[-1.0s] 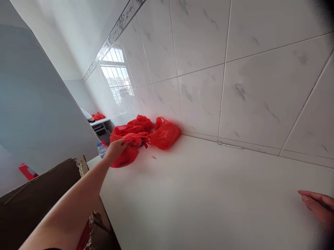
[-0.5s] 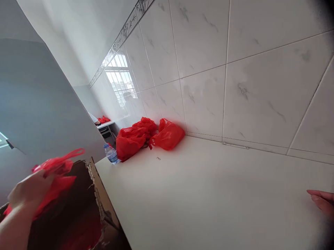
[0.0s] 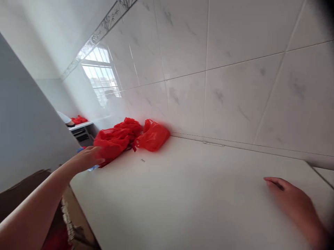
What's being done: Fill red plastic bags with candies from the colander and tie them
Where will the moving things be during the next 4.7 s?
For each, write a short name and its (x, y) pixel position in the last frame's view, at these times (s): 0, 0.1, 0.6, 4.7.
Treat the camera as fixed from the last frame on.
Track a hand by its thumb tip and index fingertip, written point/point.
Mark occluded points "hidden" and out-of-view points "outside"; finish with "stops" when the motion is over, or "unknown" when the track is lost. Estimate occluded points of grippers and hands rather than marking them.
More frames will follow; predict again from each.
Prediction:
left hand: (104, 159)/(103, 150) (134, 152)/(135, 144) (236, 196)/(241, 186) (182, 138)/(180, 135)

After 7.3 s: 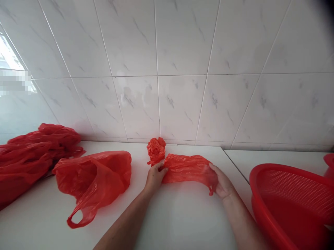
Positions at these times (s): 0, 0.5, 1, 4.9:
red plastic candy bag: (188, 170) (185, 173) (185, 181) (186, 176)
left hand: (167, 168)/(166, 167) (173, 168)/(170, 170) (159, 162)/(162, 162) (162, 164)/(165, 161)
right hand: (208, 164)/(205, 167) (192, 166)/(191, 169) (193, 188)/(192, 184) (284, 200)/(268, 187)

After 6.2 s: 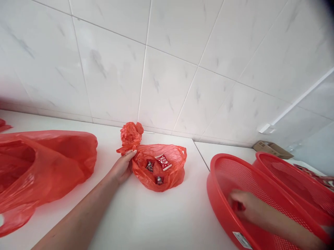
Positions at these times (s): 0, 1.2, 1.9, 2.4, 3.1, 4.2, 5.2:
red plastic candy bag: (158, 167) (155, 168) (176, 160) (178, 173) (174, 175) (166, 176) (161, 175)
red and yellow wrapped candy: (237, 206) (152, 168) hidden hidden hidden hidden hidden
left hand: (138, 152)/(140, 151) (137, 149)/(132, 151) (134, 120)/(124, 112) (150, 147)/(163, 133) (155, 150)/(159, 155) (148, 185)/(149, 196) (142, 172)/(158, 161)
right hand: (235, 208)/(239, 212) (176, 149)/(179, 154) (202, 130)/(198, 131) (172, 146)/(169, 130) (178, 140)/(163, 146) (171, 154)/(166, 153) (172, 152)/(170, 150)

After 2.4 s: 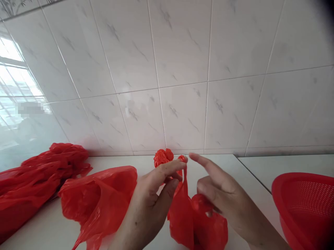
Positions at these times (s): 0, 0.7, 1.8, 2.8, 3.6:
red plastic candy bag: (196, 219) (200, 218) (204, 213) (197, 211) (144, 164)
left hand: (174, 180)/(183, 164) (183, 181)/(187, 187) (183, 225)/(185, 241) (178, 205)/(194, 191) (121, 166)/(128, 148)
right hand: (196, 178)/(191, 157) (203, 168)/(189, 175) (208, 179)/(203, 179) (210, 176)/(207, 174) (208, 177)/(206, 175)

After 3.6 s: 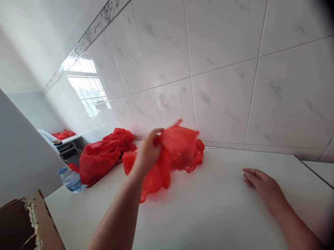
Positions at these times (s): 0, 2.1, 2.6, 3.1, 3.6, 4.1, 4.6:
red plastic candy bag: (178, 146) hidden (123, 182) (125, 175) stops
crumpled red plastic bag: (197, 153) (197, 153) (197, 153) (199, 149) (204, 160) (192, 160) (181, 160)
thin red plastic bag: hidden (193, 152) (193, 152) (196, 149) (235, 166) (241, 168) (236, 185)

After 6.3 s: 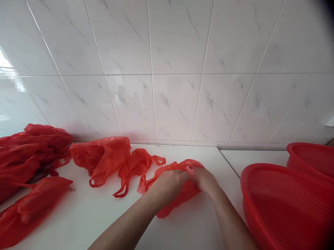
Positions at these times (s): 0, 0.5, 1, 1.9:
right hand: (188, 175)/(189, 174) (182, 176)/(179, 179) (190, 162)/(191, 170) (183, 167)/(181, 171)

